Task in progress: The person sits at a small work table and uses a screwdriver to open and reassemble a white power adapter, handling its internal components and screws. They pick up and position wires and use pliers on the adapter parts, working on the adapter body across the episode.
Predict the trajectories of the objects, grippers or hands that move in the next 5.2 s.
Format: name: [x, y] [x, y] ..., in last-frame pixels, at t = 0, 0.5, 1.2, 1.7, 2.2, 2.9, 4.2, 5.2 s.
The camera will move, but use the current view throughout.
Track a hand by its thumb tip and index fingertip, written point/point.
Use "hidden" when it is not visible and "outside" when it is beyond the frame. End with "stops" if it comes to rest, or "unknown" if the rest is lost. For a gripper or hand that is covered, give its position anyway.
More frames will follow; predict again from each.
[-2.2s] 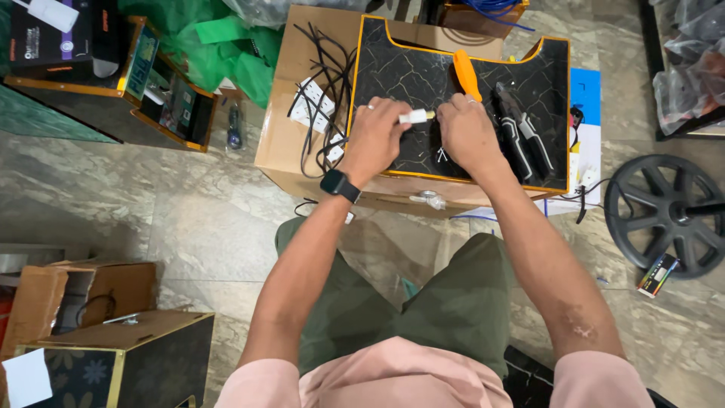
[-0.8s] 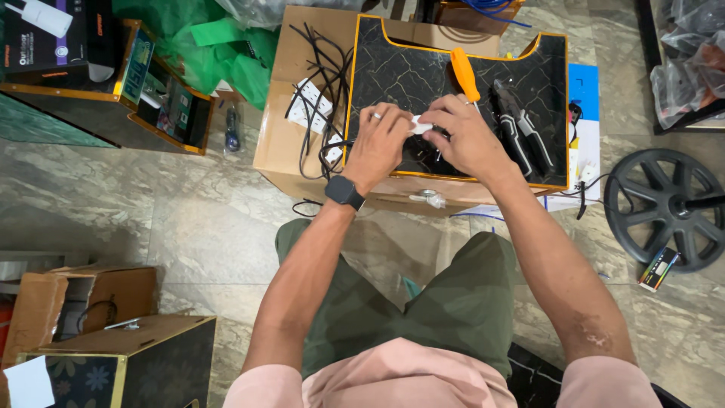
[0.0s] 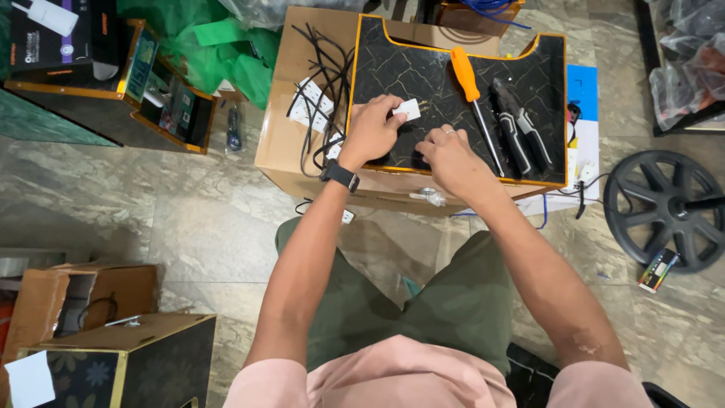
orange-handled screwdriver: [469, 88] [469, 88] [469, 88] [469, 75] [466, 43] [454, 47] [471, 51] [493, 18]
right hand: [429, 160]/[419, 153] [417, 127]/[416, 121] [415, 112]/[423, 96] [478, 91]/[477, 84] [452, 63]/[461, 31] [435, 76]/[445, 57] [420, 84]/[440, 89] [472, 35]/[474, 19]

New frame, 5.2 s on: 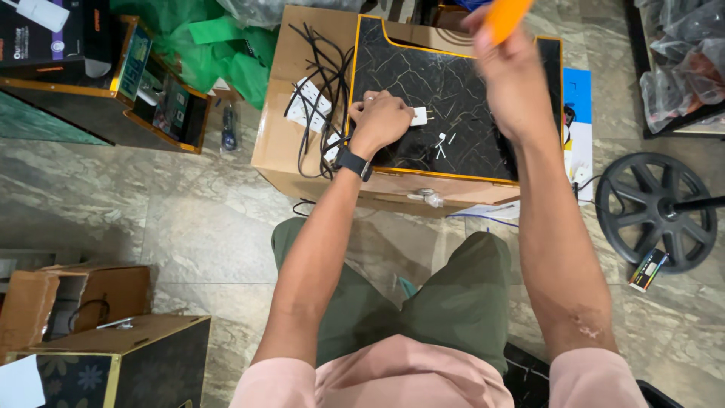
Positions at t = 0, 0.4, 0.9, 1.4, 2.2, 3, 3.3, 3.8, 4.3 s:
orange-handled screwdriver: [501, 23] [478, 37] [474, 41] [469, 44] [479, 59] [471, 55] [478, 58] [478, 64] [487, 62]
right hand: [473, 38]/[475, 22] [455, 55]/outside [454, 64]/outside [447, 58]/[495, 1] [473, 36]/[514, 23] [477, 39]/[501, 26] [477, 46]/[502, 25] [462, 64]/[505, 43] [482, 60]/[518, 33]

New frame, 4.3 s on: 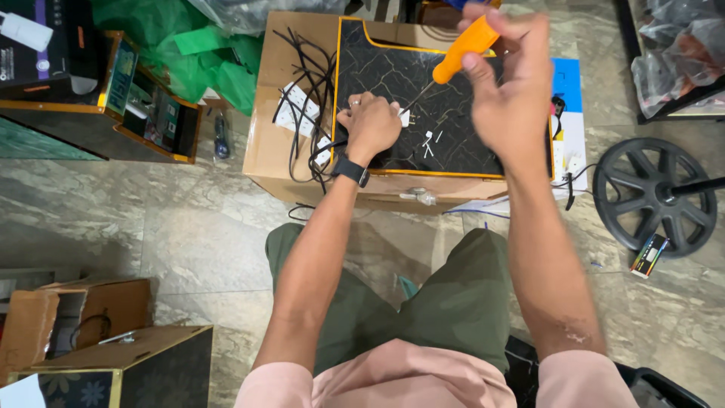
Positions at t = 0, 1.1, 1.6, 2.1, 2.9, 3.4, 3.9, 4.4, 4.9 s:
white plug adapter with black cord: [403, 117] [382, 93] [401, 55] [386, 65] [463, 144] [441, 38] [441, 114] [584, 164] [675, 164]
orange-handled screwdriver: [455, 60] [466, 106] [479, 119] stops
left hand: [395, 108]/[386, 114] [370, 89]/[373, 96] [393, 75]/[400, 67] [359, 64]/[361, 73] [444, 166]/[459, 159] [411, 65]/[431, 44] [431, 102]/[417, 127] [583, 156]/[540, 179] [666, 175]/[625, 183]
right hand: [462, 57]/[495, 27] [463, 134]/[466, 128] [405, 152]/[405, 131] [437, 127]/[435, 123] [474, 96]/[476, 98] [440, 146]/[440, 145] [471, 112]/[472, 106] [610, 107]/[617, 107] [719, 157]/outside

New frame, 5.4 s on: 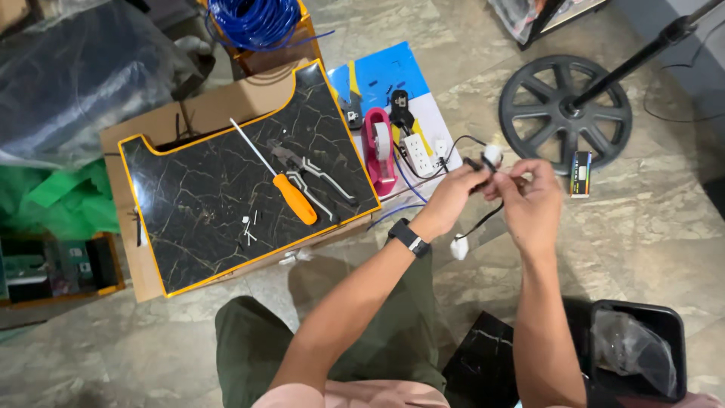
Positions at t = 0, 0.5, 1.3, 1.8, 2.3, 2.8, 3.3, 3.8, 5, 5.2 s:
white plug adapter with black cord: [491, 156] [471, 103] [411, 71] [476, 125] [495, 113] [446, 122] [417, 146] [420, 145] [429, 141] [426, 136]
left hand: [486, 167]/[489, 181] [452, 98]/[472, 128] [403, 65]/[422, 70] [462, 122]/[461, 156] [478, 105]/[457, 133] [344, 114]/[306, 72] [343, 114]/[308, 78] [344, 113]/[309, 75] stops
right hand: [498, 172]/[512, 171] [455, 211]/[451, 223] [467, 121]/[475, 124] [485, 115]/[457, 119] [474, 127]/[467, 120] [419, 134]/[439, 116] [401, 160]/[446, 111] [410, 159]/[441, 112] [409, 133]/[432, 119] [410, 130]/[430, 119]

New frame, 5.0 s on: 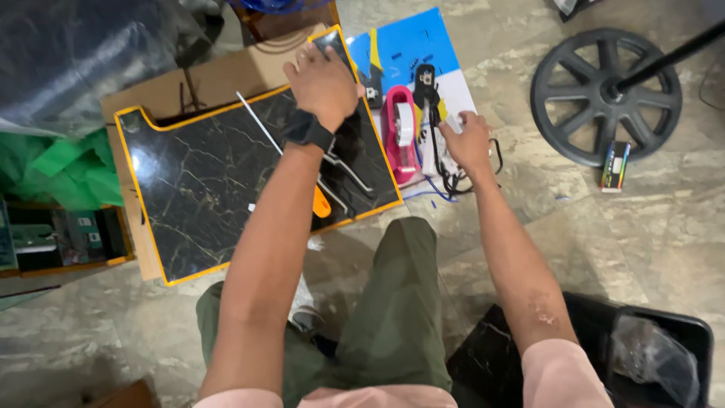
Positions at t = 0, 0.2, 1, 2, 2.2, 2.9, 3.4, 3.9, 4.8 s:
white plug adapter with black cord: [453, 126] [450, 120] hidden hidden hidden hidden [454, 151] stops
yellow-handled black crimping tool: [427, 95] [427, 95] [435, 92] outside [350, 4] outside outside [363, 79] [212, 167]
yellow-handled wire stripper: [374, 77] [374, 77] [374, 77] hidden hidden hidden [491, 61] [400, 106] [204, 205]
left hand: [363, 85]/[326, 38] [366, 89]/[328, 41] [370, 96]/[335, 50] [377, 25]/[370, 32] [365, 27]/[373, 46] [365, 15]/[375, 35] [380, 12]/[398, 12] [368, 115]/[356, 110] [231, 191]/[205, 172]
right hand: [432, 117]/[458, 102] [434, 113]/[456, 101] [428, 107]/[441, 90] [414, 10]/[409, 15] [373, 75]/[385, 59] [377, 18]/[378, 38] [536, 8]/outside [443, 29]/[415, 18] [270, 153]/[266, 137]

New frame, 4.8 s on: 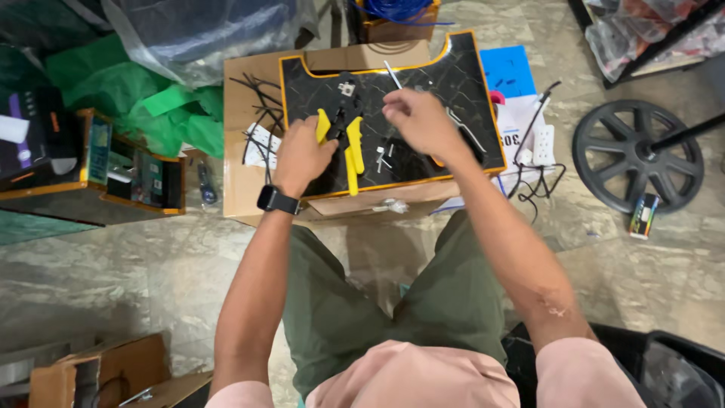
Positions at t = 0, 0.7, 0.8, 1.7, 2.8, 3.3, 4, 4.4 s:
left hand: [335, 144]/[316, 124] [486, 87]/[489, 79] [496, 84]/[501, 76] [485, 78]/[483, 74] [488, 57]/[487, 55] [484, 61]/[483, 54] [490, 55]/[486, 52] [488, 54]/[486, 50]
right hand: [389, 111]/[386, 100] [545, 93]/[541, 90] [547, 89]/[545, 85] [479, 93]/[487, 92] [476, 86]/[467, 64] [500, 83]/[497, 74] [485, 72]/[479, 63] [515, 61]/[511, 61]

